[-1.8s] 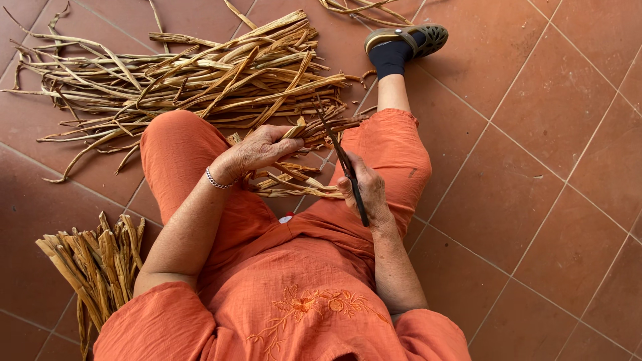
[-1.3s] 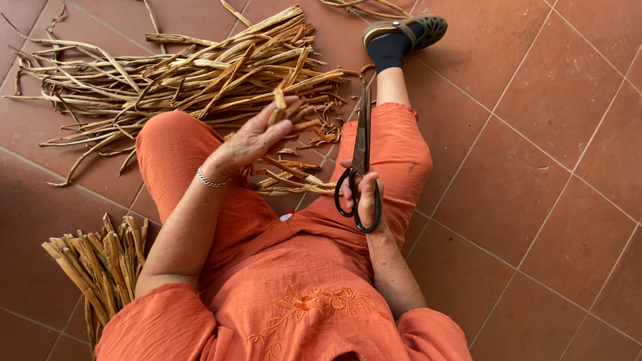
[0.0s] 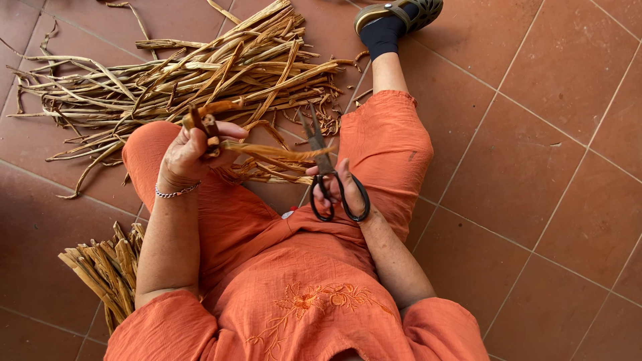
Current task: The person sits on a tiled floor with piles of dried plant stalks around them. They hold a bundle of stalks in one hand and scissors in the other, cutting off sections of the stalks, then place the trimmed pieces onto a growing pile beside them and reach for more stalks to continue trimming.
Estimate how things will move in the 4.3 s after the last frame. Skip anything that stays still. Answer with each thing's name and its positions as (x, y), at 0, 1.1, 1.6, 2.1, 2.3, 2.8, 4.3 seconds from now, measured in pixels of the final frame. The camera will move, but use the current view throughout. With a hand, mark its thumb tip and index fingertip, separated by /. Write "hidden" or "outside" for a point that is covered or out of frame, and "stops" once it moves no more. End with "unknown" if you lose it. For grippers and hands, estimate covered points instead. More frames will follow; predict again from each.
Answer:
large black-handled scissors: (325, 167) (332, 148) (323, 115) (344, 93) (393, 69) (490, 105) (372, 100)
bundle of dried stalks: (216, 140) (193, 133) (251, 103) (306, 99) (339, 87) (369, 112) (280, 95)
left hand: (196, 136)/(240, 134) (166, 151)/(207, 108) (251, 68)/(271, 66) (329, 80)/(338, 77) (306, 94)/(301, 66) (254, 68)/(297, 50) (275, 93)/(285, 76)
right hand: (350, 160)/(310, 172) (346, 144)/(317, 152) (291, 155)/(309, 114) (306, 126)/(322, 98) (337, 93)/(356, 71) (399, 132)/(409, 114) (342, 135)/(352, 107)

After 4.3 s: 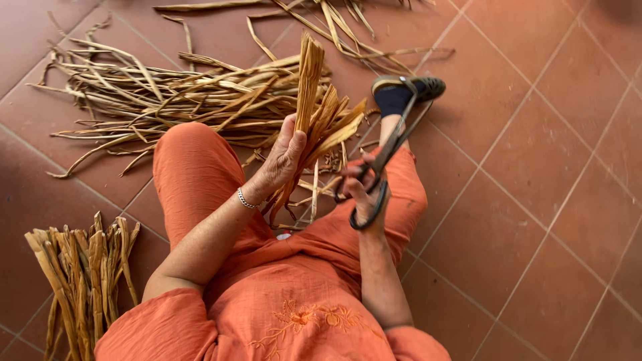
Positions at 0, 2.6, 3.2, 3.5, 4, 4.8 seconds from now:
large black-handled scissors: (382, 157) (365, 143) (363, 152) (361, 158) (357, 164) (356, 171)
bundle of dried stalks: (304, 135) outside (82, 300) (56, 291) hidden hidden
left hand: (302, 133)/(311, 120) outside (102, 269)/(59, 264) (88, 228)/(65, 215) (246, 105)/(240, 98) (298, 108)/(303, 102)
right hand: (352, 181)/(362, 159) (359, 127)/(354, 138) (359, 143)/(358, 155) (357, 147)/(354, 154) (358, 156)/(347, 158) (363, 175)/(343, 174)

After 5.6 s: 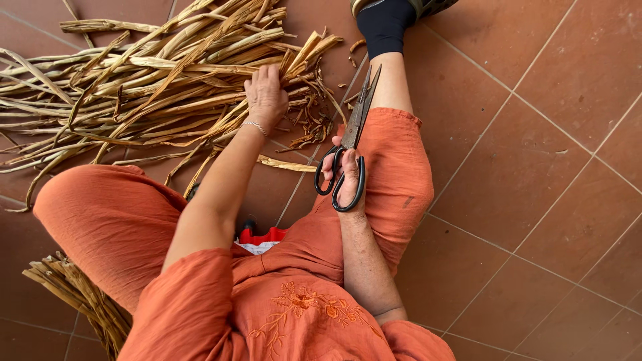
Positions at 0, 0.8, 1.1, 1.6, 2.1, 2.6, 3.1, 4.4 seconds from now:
large black-handled scissors: (351, 140) (352, 125) (342, 127) (344, 130) (330, 137) (303, 166) (304, 169) (310, 176)
bundle of dried stalks: (263, 92) (298, 167) (293, 166) (287, 163) (269, 161) (252, 159) (251, 160) (268, 159)
left hand: (278, 84)/(281, 57) (303, 179)/(309, 164) (297, 161)/(304, 148) (292, 161)/(295, 149) (285, 159)/(287, 151) (272, 152)/(270, 148) (266, 148)/(276, 148) (278, 158)/(286, 141)
right hand: (354, 151)/(336, 140) (319, 151)/(335, 126) (308, 155)/(327, 129) (304, 155)/(325, 130) (301, 165)/(312, 138) (311, 195)/(297, 154) (306, 193)/(299, 167) (307, 206)/(303, 173)

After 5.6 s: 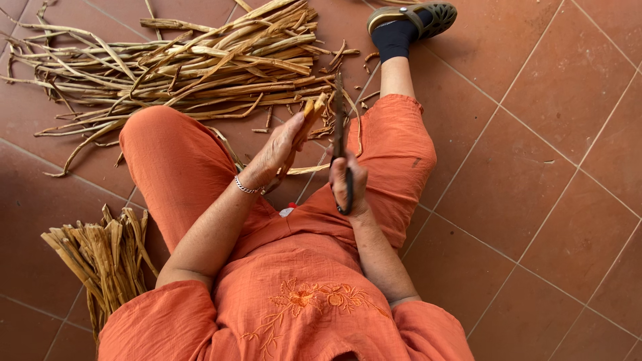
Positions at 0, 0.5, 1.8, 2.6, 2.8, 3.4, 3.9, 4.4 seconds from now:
large black-handled scissors: (339, 145) (403, 147) (379, 113) (357, 125) (354, 119) (424, 113) (367, 164) (336, 182)
bundle of dried stalks: (299, 132) (310, 160) (261, 157) (297, 129) (321, 136) (337, 129) (284, 143) (266, 124)
single flat dried stalk: (303, 170) (303, 170) (342, 120) hidden hidden hidden hidden hidden
left hand: (300, 114)/(314, 123) (332, 161)/(326, 152) (278, 158)/(280, 156) (319, 134)/(311, 118) (333, 156)/(326, 113) (319, 162)/(331, 155) (264, 93)/(274, 95) (235, 61)/(244, 63)
right hand: (339, 159)/(328, 151) (417, 156)/(384, 145) (344, 126)/(362, 108) (320, 155)/(343, 122) (318, 154)/(345, 116) (376, 125)/(398, 103) (333, 195)/(345, 166) (317, 211)/(322, 180)

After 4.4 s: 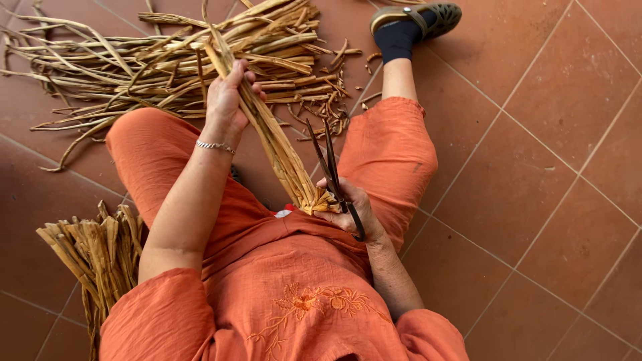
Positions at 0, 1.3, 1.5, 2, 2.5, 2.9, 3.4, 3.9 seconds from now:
large black-handled scissors: (335, 186) (327, 151) (327, 146) (343, 142) (353, 142) (353, 146) (325, 156) (350, 143)
bundle of dried stalks: (266, 125) (252, 85) (260, 99) (266, 109) (271, 113) (272, 118) (256, 119) (255, 138)
left hand: (236, 59)/(245, 62) (261, 70)/(274, 63) (269, 94)/(278, 71) (278, 108)/(281, 87) (286, 109)/(288, 98) (288, 115)/(292, 107) (259, 101)/(275, 94) (252, 129)/(267, 127)
right hand: (316, 215)/(322, 184) (333, 167)/(319, 142) (339, 161)/(318, 137) (348, 162)/(334, 142) (351, 158)/(351, 134) (353, 158)/(341, 148) (357, 161)/(309, 160) (367, 150)/(332, 146)

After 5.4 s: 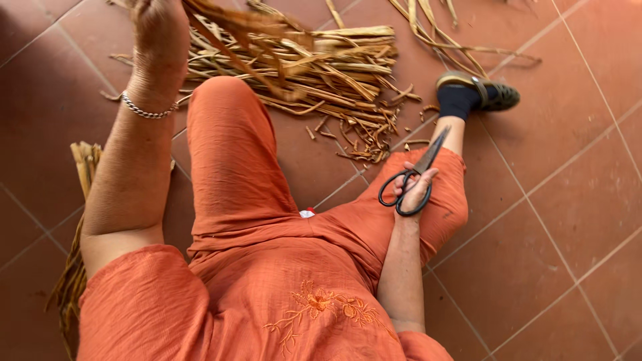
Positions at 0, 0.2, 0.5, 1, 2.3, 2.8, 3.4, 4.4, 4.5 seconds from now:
large black-handled scissors: (418, 170) (422, 165) (422, 153) (417, 148) (402, 173) (391, 179) stops
bundle of dried stalks: hidden (114, 22) (5, 179) (76, 269) hidden hidden hidden hidden hidden
bundle of dried stalks: hidden hidden hidden hidden (301, 69) (301, 69) (303, 65) (320, 44) (326, 43)
right hand: (442, 166)/(406, 159) (445, 158)/(408, 154) (447, 139)/(409, 143) (436, 129)/(403, 138) (412, 175)/(389, 173) (397, 186)/(378, 181) (394, 184)/(377, 179) (392, 186)/(373, 181) (388, 181)/(376, 176)

